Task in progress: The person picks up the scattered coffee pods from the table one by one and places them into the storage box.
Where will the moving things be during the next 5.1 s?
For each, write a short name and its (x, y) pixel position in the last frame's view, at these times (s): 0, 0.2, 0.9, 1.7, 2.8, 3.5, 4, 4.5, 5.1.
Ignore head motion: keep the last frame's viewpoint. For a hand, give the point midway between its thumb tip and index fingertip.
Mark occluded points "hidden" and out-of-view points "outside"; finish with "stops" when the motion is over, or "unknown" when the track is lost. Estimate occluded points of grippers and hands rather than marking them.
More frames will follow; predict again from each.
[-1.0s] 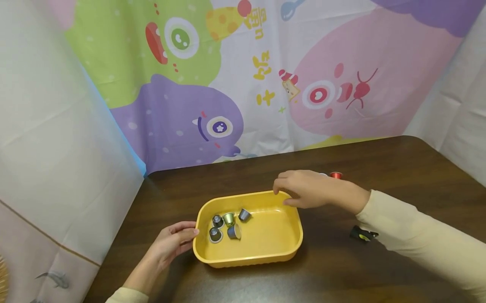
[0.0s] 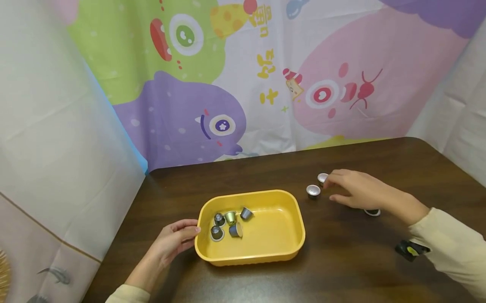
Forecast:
dark blue coffee pod: (372, 211) (372, 211) (372, 211) (373, 207) (362, 202) (350, 197) (340, 194) (332, 192) (323, 189)
right hand: (321, 193) (329, 194) (351, 200) (359, 208) (344, 202) (338, 197) (330, 195) (322, 192) (313, 188)

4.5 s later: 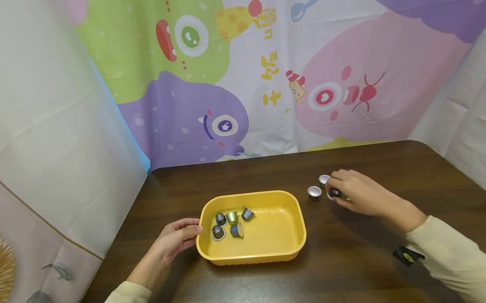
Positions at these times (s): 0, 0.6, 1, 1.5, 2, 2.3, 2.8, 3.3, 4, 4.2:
dark blue coffee pod: (334, 193) (325, 190) (316, 188) (299, 185) (280, 187) (270, 193) (261, 198) (249, 210) hidden hidden
right hand: (324, 193) (314, 189) (307, 189) (291, 186) (273, 189) (264, 194) (256, 200) (248, 209) (245, 218) (243, 218)

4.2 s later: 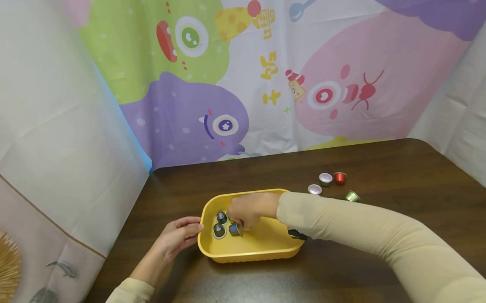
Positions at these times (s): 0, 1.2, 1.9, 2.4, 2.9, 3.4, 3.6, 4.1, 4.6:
right hand: (243, 216) (260, 205) (286, 192) (301, 188) (319, 188) (331, 193) (334, 194) (337, 196) (336, 199)

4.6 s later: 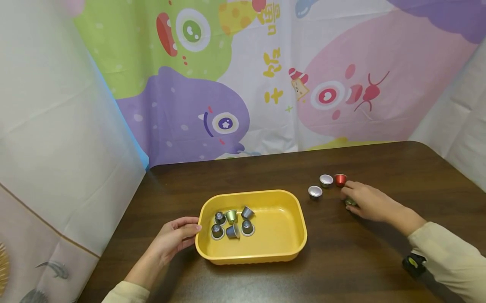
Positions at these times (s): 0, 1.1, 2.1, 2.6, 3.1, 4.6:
green coffee pod: (350, 201) (343, 198) (337, 191) (329, 187) (319, 186) (284, 193)
right hand: (337, 202) (329, 197) (325, 190) (318, 187) (309, 187) (277, 194)

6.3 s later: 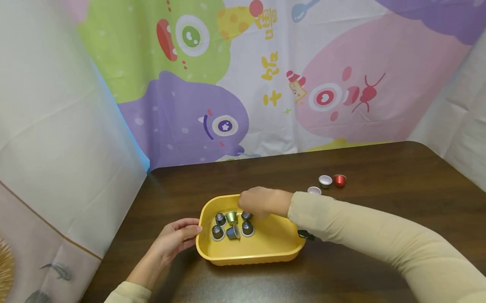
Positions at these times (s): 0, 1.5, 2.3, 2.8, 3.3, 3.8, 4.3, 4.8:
right hand: (249, 210) (277, 190) (299, 188) (302, 191) stops

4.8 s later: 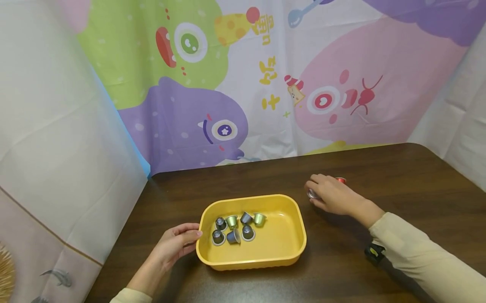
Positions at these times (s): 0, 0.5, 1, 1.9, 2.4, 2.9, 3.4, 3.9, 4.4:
silver-topped dark coffee pod: (312, 194) (310, 194) (306, 196) (293, 197) (285, 201) (272, 210) (259, 224) (256, 226) (253, 229)
right hand: (303, 194) (302, 194) (298, 196) (286, 196) (278, 201) (267, 212) (259, 221) (254, 223) (252, 218)

